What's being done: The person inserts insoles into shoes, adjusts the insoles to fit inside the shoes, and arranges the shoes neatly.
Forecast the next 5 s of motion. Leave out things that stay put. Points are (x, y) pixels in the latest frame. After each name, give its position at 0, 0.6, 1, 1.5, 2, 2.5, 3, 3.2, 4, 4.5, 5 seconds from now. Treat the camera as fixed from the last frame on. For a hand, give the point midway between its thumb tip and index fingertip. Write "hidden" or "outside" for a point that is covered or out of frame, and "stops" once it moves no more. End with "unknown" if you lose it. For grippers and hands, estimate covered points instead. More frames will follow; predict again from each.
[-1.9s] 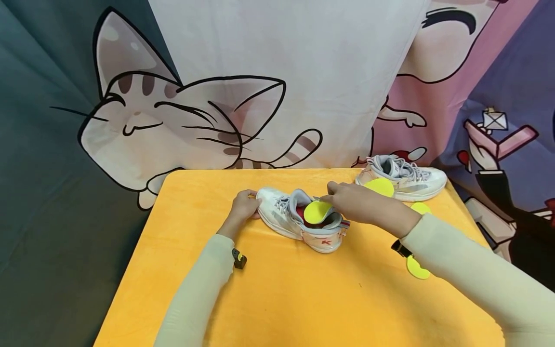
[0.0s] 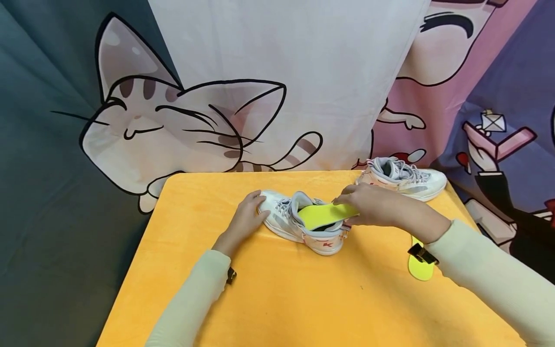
yellow insole: (327, 213) (325, 214) (323, 214) (316, 216) (312, 216) (314, 217) (317, 218) (316, 218) (312, 218) (308, 217) (307, 218)
right hand: (341, 216) (343, 220) (342, 220) (332, 217) (329, 215) (331, 220) (338, 224) (334, 224) (321, 224) (313, 222) (311, 225)

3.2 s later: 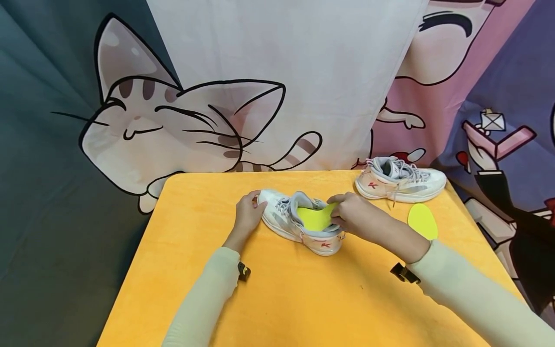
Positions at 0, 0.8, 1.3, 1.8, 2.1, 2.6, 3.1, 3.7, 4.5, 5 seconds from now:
right hand: (333, 223) (321, 223) (312, 222) (311, 225) (316, 223) (324, 214) (323, 217) (317, 219) (308, 227) (299, 230)

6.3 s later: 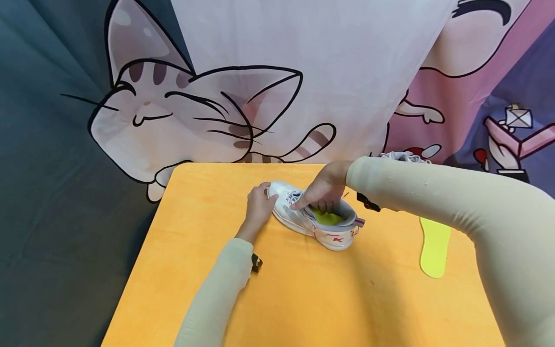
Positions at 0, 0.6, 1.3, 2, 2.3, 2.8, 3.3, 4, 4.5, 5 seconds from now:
left hand: (273, 189) (273, 190) (273, 190) (273, 189) (273, 189) (273, 189) (270, 191) (292, 216) (311, 225) (313, 220)
right hand: (301, 210) (299, 210) (303, 211) (304, 214) (301, 208) (302, 214) (314, 201) (335, 189) (357, 193) (373, 209)

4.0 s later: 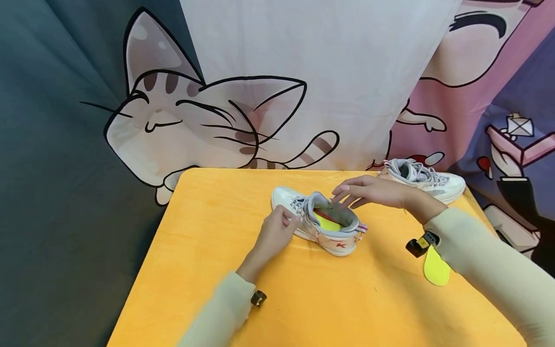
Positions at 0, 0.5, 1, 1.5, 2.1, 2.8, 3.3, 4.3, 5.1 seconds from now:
white sneaker: (316, 223) (318, 222) (318, 221) (321, 223) (287, 201) (260, 197) (257, 196) (256, 196) (262, 195)
yellow insole: (328, 224) (328, 224) (328, 224) (322, 225) (284, 202) (254, 199) stops
left hand: (296, 220) (314, 228) (316, 224) (307, 223) (268, 195) (238, 188) (232, 188) (230, 195) (242, 182)
right hand: (338, 193) (359, 198) (375, 213) (387, 217) (395, 214) (398, 209) (401, 222) (406, 225) (426, 225)

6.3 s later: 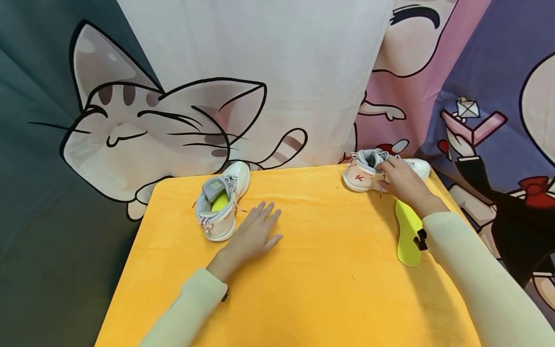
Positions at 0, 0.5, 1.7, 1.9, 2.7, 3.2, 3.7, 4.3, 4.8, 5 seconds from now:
white sneaker: (385, 172) (386, 171) (370, 187) (363, 194) (331, 216) (325, 218) (324, 218) (325, 219) (320, 215) (317, 215)
left hand: (281, 223) (282, 228) (271, 222) (276, 220) (306, 207) (309, 214) (307, 205) (312, 213) stops
right hand: (379, 177) (376, 175) (364, 196) (357, 204) (332, 233) (330, 235) (341, 220) (336, 229) (332, 220) (329, 218)

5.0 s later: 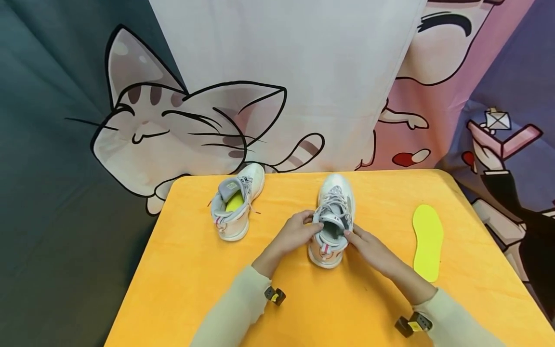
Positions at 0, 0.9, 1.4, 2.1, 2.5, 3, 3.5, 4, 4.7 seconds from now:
left hand: (322, 220) (318, 225) (318, 226) (317, 221) (329, 221) (336, 215) (330, 198) (321, 192) (321, 194)

